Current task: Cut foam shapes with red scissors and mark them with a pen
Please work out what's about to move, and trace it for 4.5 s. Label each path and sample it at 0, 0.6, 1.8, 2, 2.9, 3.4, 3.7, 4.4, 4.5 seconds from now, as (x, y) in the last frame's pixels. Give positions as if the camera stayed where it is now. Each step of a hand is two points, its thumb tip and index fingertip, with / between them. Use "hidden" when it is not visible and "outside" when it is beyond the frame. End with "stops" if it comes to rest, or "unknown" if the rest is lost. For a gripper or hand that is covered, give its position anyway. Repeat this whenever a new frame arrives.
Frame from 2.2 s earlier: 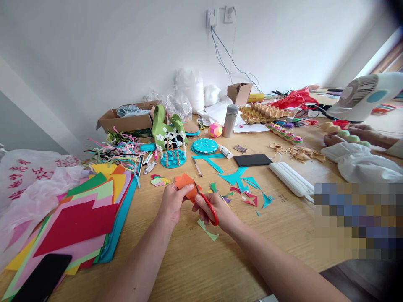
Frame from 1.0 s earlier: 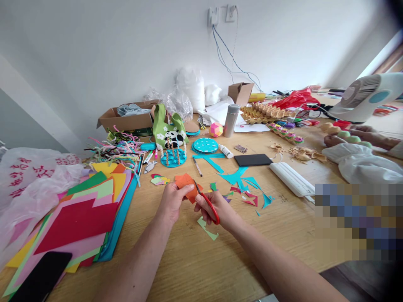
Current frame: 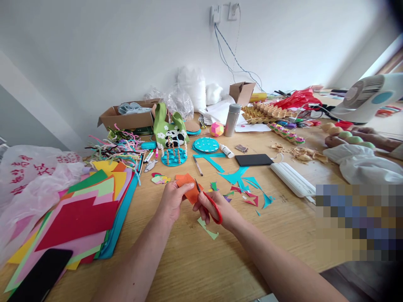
right hand: (196, 192)/(195, 212) (195, 195)/(196, 211) (195, 194)/(197, 212) (195, 194)/(197, 211) (193, 197)/(199, 212) (192, 198)/(199, 212) stops

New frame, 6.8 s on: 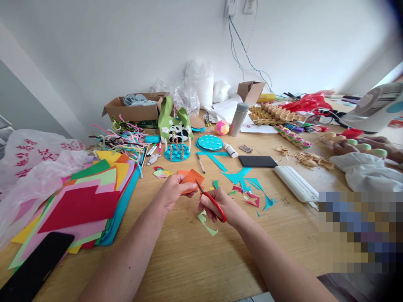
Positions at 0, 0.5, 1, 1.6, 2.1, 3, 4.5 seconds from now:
orange foam piece: (193, 179) (194, 178) (194, 178) (195, 179) (196, 181) (191, 184) (201, 184)
left hand: (199, 186)/(197, 187) (199, 184)/(196, 185) (200, 185)/(197, 187) (200, 185)/(197, 185) (201, 186)/(198, 187) (195, 177)/(191, 177) (199, 182)/(196, 182)
right hand: (196, 200)/(201, 212) (196, 199)/(202, 212) (196, 199)/(200, 212) (196, 200)/(201, 213) (197, 199)/(200, 212) (196, 199)/(200, 212) (206, 196)/(198, 213)

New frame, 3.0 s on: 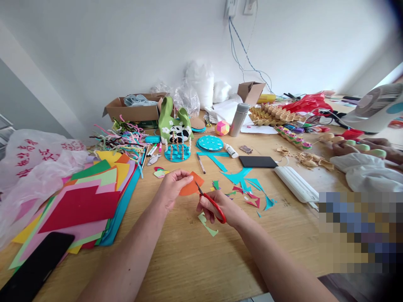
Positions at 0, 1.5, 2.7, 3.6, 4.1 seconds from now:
orange foam piece: (191, 185) (201, 185) (201, 188) stops
left hand: (196, 178)/(191, 177) (199, 182)/(197, 182) (201, 185)/(199, 186) stops
right hand: (196, 200)/(200, 213) (207, 196)/(199, 214) (199, 211)/(204, 212) stops

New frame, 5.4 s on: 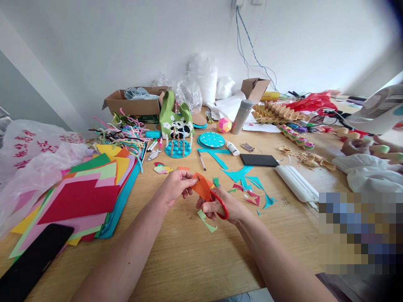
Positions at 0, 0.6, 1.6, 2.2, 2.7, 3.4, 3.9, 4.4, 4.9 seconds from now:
orange foam piece: (202, 186) (203, 187) (204, 188) (204, 188) (204, 190) (204, 192) (203, 191) (203, 192) (203, 195)
right hand: (200, 211)/(202, 209) (202, 216)/(201, 209) (194, 203)/(201, 205) (194, 205)/(204, 207) (194, 204)/(196, 203) (197, 206)/(197, 208) (197, 204)/(198, 208) (197, 206)/(199, 209) (199, 207)/(206, 209)

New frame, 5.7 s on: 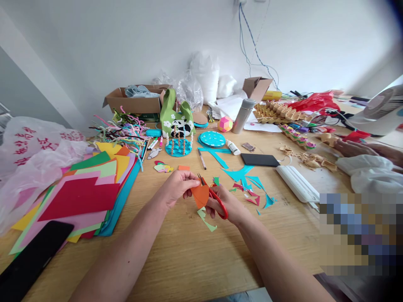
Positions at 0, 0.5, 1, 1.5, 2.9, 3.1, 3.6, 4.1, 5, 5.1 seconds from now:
orange foam piece: (200, 195) (194, 195) (189, 190) (188, 190) (188, 188) (187, 188) (193, 179) (194, 174) (190, 172) (190, 172)
left hand: (202, 183)/(199, 185) (201, 181)/(198, 183) (201, 181)/(199, 181) (202, 183)/(200, 184) (201, 184)/(200, 186) (202, 185)/(200, 186) (203, 180)/(200, 184) (193, 164)/(198, 174) (204, 177)/(199, 181) (203, 178)/(199, 182)
right hand: (197, 203)/(206, 209) (196, 201)/(202, 207) (194, 200)/(202, 207) (195, 201)/(202, 207) (194, 204)/(204, 209) (194, 204)/(204, 209) (197, 195)/(204, 203) (197, 193)/(204, 201) (195, 195)/(202, 203) (195, 195)/(202, 203)

